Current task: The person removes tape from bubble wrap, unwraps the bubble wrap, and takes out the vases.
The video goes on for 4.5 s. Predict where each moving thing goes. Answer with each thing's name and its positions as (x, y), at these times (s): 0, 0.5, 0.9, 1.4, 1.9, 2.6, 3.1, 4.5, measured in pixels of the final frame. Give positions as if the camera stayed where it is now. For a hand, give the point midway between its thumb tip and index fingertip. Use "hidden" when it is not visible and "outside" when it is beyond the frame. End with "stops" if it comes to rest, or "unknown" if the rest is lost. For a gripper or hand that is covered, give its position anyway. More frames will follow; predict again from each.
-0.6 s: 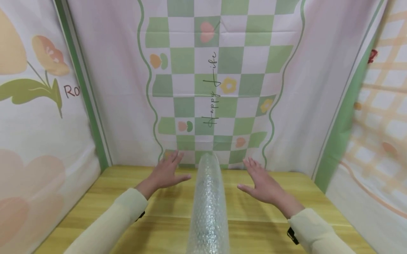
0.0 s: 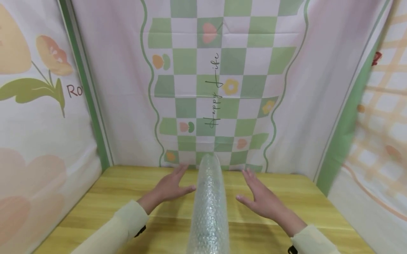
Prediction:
left hand: (200, 175) (202, 186) (205, 191) (210, 195) (213, 196) stops
right hand: (248, 183) (245, 194) (239, 201) (233, 208) (230, 211) (228, 214) stops

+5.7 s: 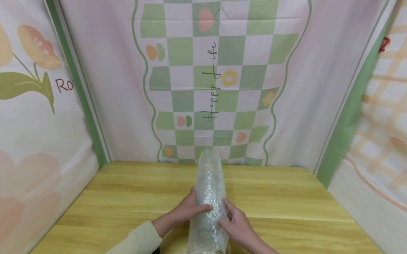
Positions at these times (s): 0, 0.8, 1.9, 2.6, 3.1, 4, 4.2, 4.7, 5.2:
right hand: (229, 209) (230, 208) (233, 205) (234, 205) (233, 195) (226, 192) (228, 193) stops

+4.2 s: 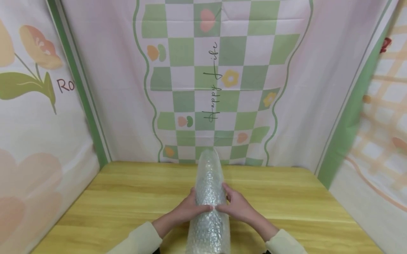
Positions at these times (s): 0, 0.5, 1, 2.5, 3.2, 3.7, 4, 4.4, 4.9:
right hand: (228, 193) (230, 193) (231, 191) (231, 191) (230, 182) stops

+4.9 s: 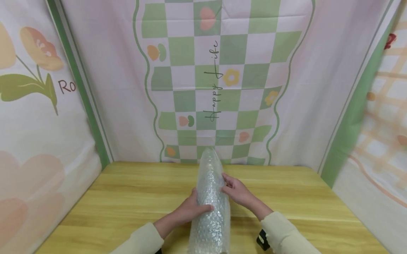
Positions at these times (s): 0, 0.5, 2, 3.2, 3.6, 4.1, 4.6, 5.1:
right hand: (230, 179) (230, 179) (230, 178) (233, 180) (233, 178) (233, 170) (229, 169) (228, 170)

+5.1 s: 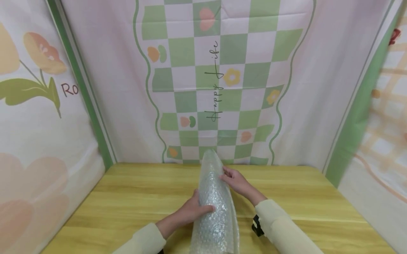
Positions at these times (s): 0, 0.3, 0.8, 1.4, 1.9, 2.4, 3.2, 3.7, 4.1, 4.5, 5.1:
right hand: (230, 170) (230, 171) (230, 171) (231, 170) (230, 169) (234, 170) (247, 176) (250, 181) (252, 184) (256, 188) (259, 190)

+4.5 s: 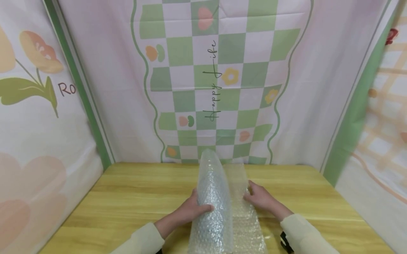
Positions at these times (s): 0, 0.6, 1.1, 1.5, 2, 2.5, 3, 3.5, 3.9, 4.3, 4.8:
left hand: (212, 196) (212, 196) (212, 196) (212, 196) (212, 196) (212, 196) (213, 196) (213, 195) (214, 192) (219, 190) (220, 193)
right hand: (254, 187) (257, 190) (251, 192) (247, 198) (246, 202) stops

